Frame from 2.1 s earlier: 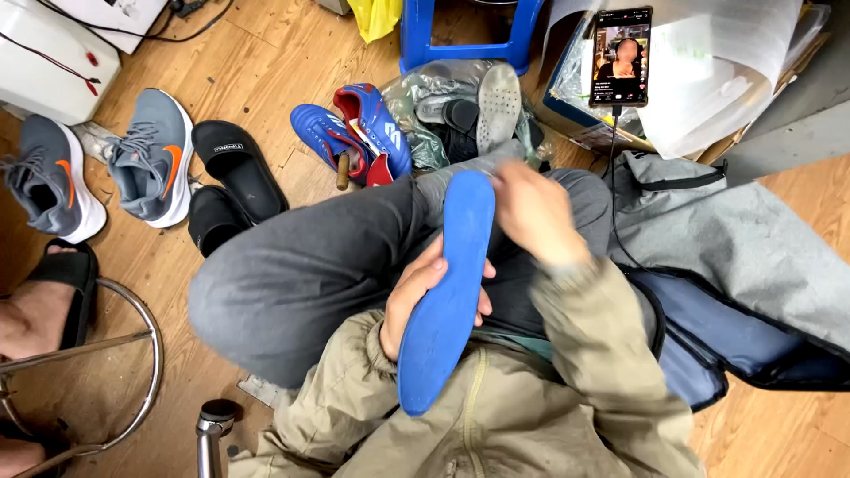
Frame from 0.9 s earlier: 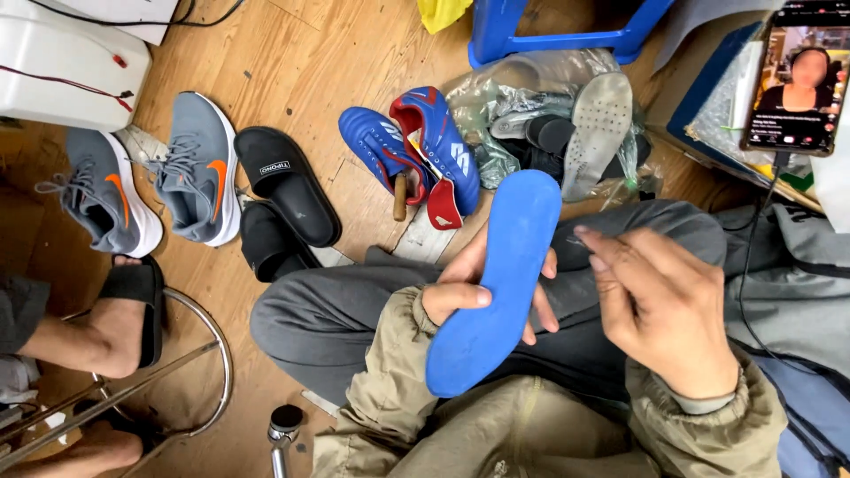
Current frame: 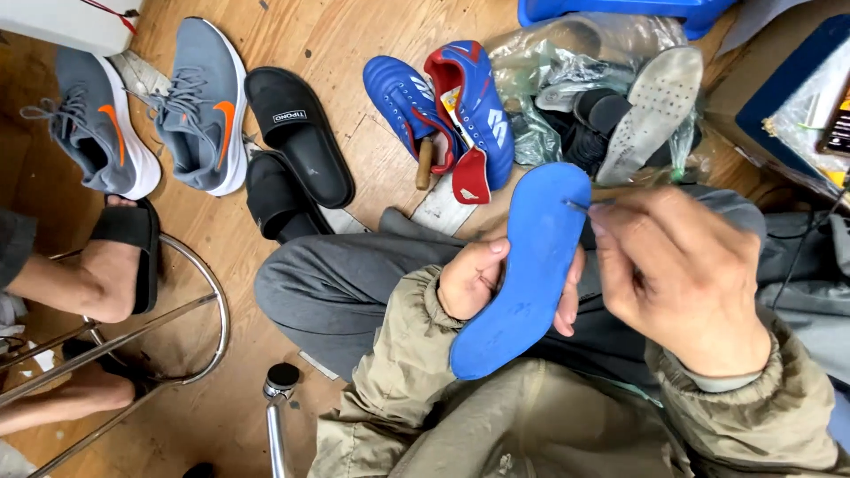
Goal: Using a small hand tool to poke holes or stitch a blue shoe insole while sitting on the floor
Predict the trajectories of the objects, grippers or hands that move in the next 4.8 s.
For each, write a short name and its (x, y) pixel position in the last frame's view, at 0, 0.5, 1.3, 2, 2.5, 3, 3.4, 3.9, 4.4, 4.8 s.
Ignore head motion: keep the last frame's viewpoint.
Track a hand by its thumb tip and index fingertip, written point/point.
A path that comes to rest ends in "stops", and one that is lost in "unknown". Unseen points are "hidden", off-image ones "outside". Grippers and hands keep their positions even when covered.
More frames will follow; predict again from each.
blue shoe insole: (531, 276) (537, 294) (539, 296) (531, 294) (529, 294) (529, 296) (534, 300) stops
small awl with metal tip: (582, 208) (605, 221) (588, 230) (582, 215) (583, 215) (579, 219) (566, 234) (580, 229) (577, 231) (584, 225)
left hand: (505, 243)/(574, 230) (516, 259)/(580, 235) (522, 261)/(583, 257) (523, 249)/(572, 187) (526, 249)/(578, 187) (530, 258)/(575, 197) (536, 262)/(584, 206) (537, 260)/(589, 203) stops
right hand: (611, 223)/(598, 218) (633, 232)/(623, 225) (610, 243)/(599, 233) (608, 230)/(596, 222) (604, 229)/(599, 217) (604, 232)/(596, 224) (593, 253)/(581, 239) (607, 243)/(599, 235) (601, 248)/(595, 235) (604, 240)/(601, 229)

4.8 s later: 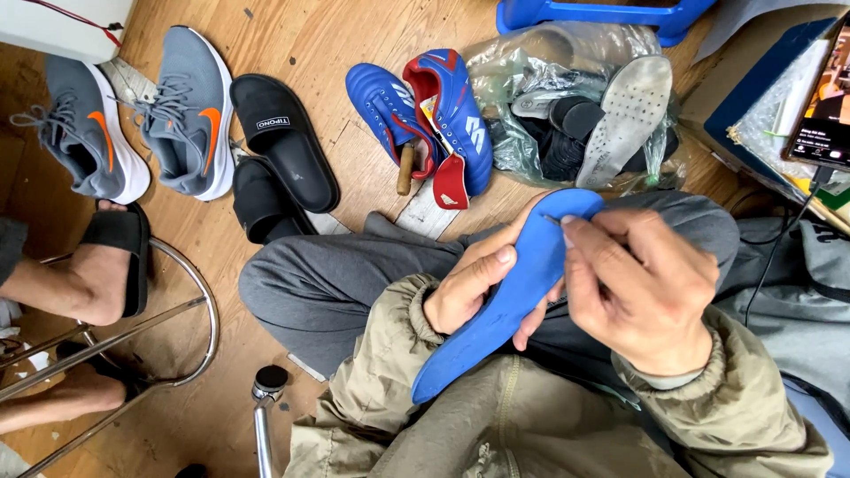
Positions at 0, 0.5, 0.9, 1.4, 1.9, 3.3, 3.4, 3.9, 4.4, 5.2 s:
small awl with metal tip: (556, 220) (556, 216) (542, 235) (546, 234) (552, 227) (541, 236) (546, 231) (542, 242) (548, 242) (546, 250)
left hand: (513, 252)/(560, 195) (509, 255)/(553, 198) (508, 258)/(554, 202) (507, 256)/(553, 202) (511, 255)/(552, 200) (509, 254)/(551, 200) (509, 254)/(551, 200) (512, 259)/(551, 203) (512, 264)/(552, 203) (478, 325)/(551, 247)
right hand: (577, 236)/(572, 225) (579, 230)/(571, 220) (564, 249)/(556, 239) (569, 247)/(561, 237) (573, 242)/(565, 229) (564, 250)/(556, 241) (572, 243)/(560, 233) (566, 256)/(558, 247) (566, 253)/(557, 248) (574, 260)/(558, 254)

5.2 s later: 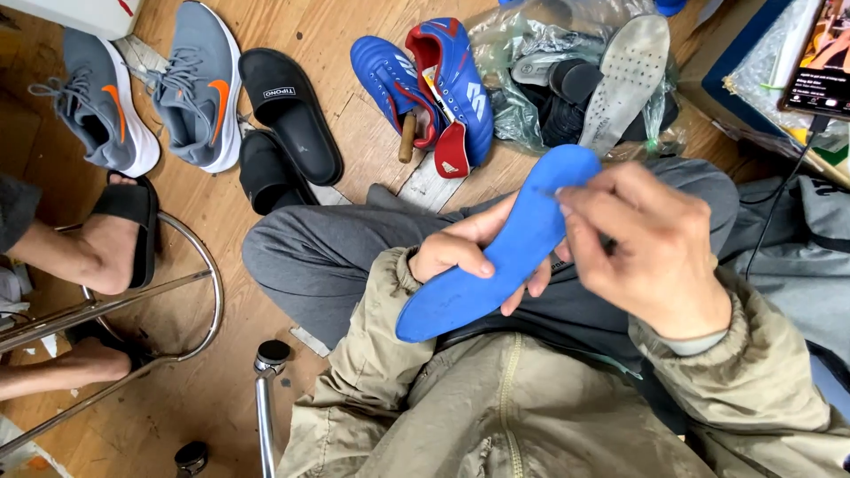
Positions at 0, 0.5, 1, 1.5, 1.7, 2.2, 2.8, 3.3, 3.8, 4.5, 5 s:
blue shoe insole: (515, 250) (511, 245) (511, 239) (514, 252) (516, 253) (518, 251) (520, 248) (523, 252) (523, 247) (548, 251) (585, 244)
small awl with metal tip: (551, 195) (535, 207) (528, 206) (526, 225) (526, 228) (527, 223) (534, 217) (532, 226) (537, 213) (560, 223) (606, 219)
left hand: (483, 273)/(557, 200) (492, 253)/(556, 175) (494, 252)/(552, 166) (497, 256)/(564, 179) (500, 257)/(566, 181) (502, 256)/(565, 177) (503, 258)/(562, 174) (508, 259)/(564, 177) (511, 257)/(561, 173) (534, 258)/(590, 176) (572, 254)/(636, 181)
right hand: (578, 205)/(562, 197) (560, 216)/(545, 213) (559, 222)/(537, 209) (561, 232)/(539, 226) (562, 238)/(544, 231) (555, 234)/(540, 228) (560, 230)/(546, 224) (560, 236)/(545, 230) (560, 225)/(549, 217) (588, 236)/(573, 229) (633, 232)/(619, 225)

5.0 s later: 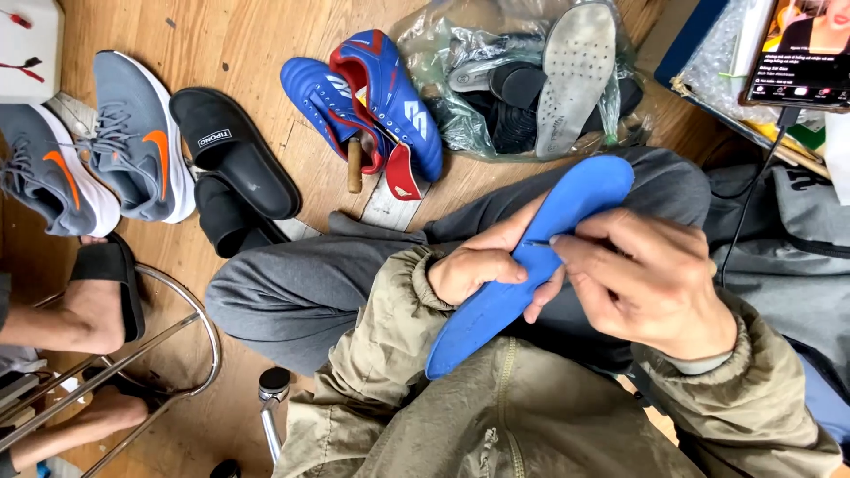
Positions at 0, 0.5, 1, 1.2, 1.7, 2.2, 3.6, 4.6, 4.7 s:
blue shoe insole: (531, 266) (533, 265) (524, 284) (520, 284) (521, 293) (517, 285) (456, 247) (462, 225) (459, 245)
small awl with metal tip: (545, 242) (546, 243) (530, 271) (532, 261) (534, 272) (554, 230) (595, 133) (470, 251) (466, 249)
left hand: (517, 281)/(577, 187) (516, 282)/(585, 189) (506, 297)/(579, 203) (502, 302)/(571, 201) (506, 307)/(571, 209) (498, 301)/(563, 196) (444, 264)/(484, 179) (430, 309)/(482, 206) (410, 311)/(486, 215)
right hand: (575, 251)/(558, 248) (573, 256)/(559, 252) (565, 284)/(547, 281) (557, 272)/(546, 268) (558, 289)/(546, 280) (576, 239)/(567, 244) (605, 145)/(608, 143) (486, 252)/(478, 250) (484, 252)/(477, 250)

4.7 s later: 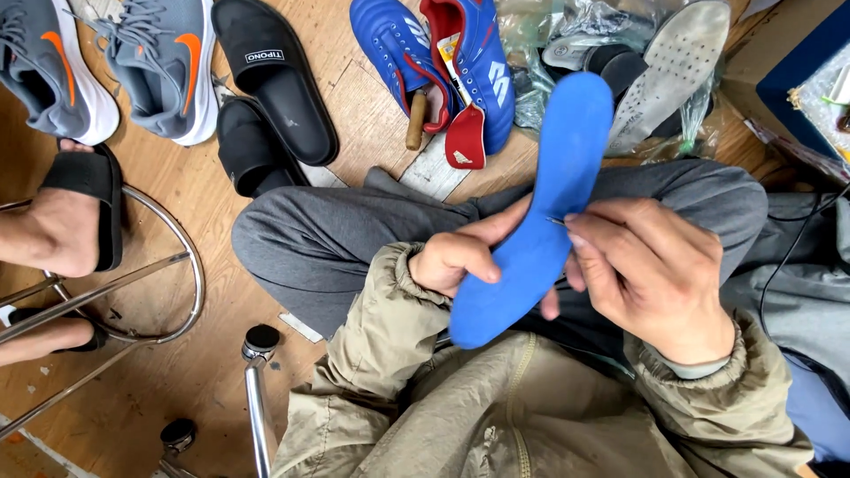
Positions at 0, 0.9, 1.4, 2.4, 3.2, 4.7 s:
blue shoe insole: (546, 218) (554, 240) (559, 240) (562, 238) (565, 236) (560, 226)
small awl with metal tip: (560, 222) (563, 239) (573, 232) (567, 240) (572, 230) (573, 228)
left hand: (484, 276)/(573, 195) (488, 261)/(570, 201) (495, 271)/(574, 198) (500, 274)/(570, 200) (504, 275)/(572, 195) (523, 284)/(557, 186)
right hand: (579, 229)/(575, 224) (584, 258)/(581, 244) (592, 248)/(588, 236) (581, 253)/(584, 246) (585, 238)/(587, 236) (580, 237)/(582, 231)

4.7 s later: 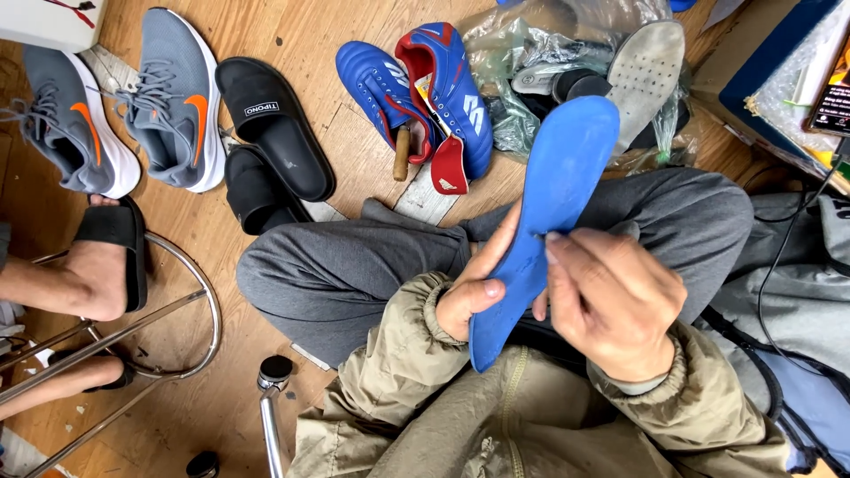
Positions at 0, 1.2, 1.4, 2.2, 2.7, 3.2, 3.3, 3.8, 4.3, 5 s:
small awl with metal tip: (543, 236) (525, 244) (525, 246) (539, 232) (539, 230) (535, 237) (537, 229) (538, 244) (540, 235) (546, 236)
right hand: (551, 244)/(552, 239) (544, 261)/(534, 252) (543, 264)/(532, 257) (555, 238)/(553, 237) (559, 239)/(554, 232) (556, 245)/(550, 239) (552, 236)/(550, 229) (556, 252)/(555, 246) (556, 259)/(551, 247) (568, 246)/(559, 236)

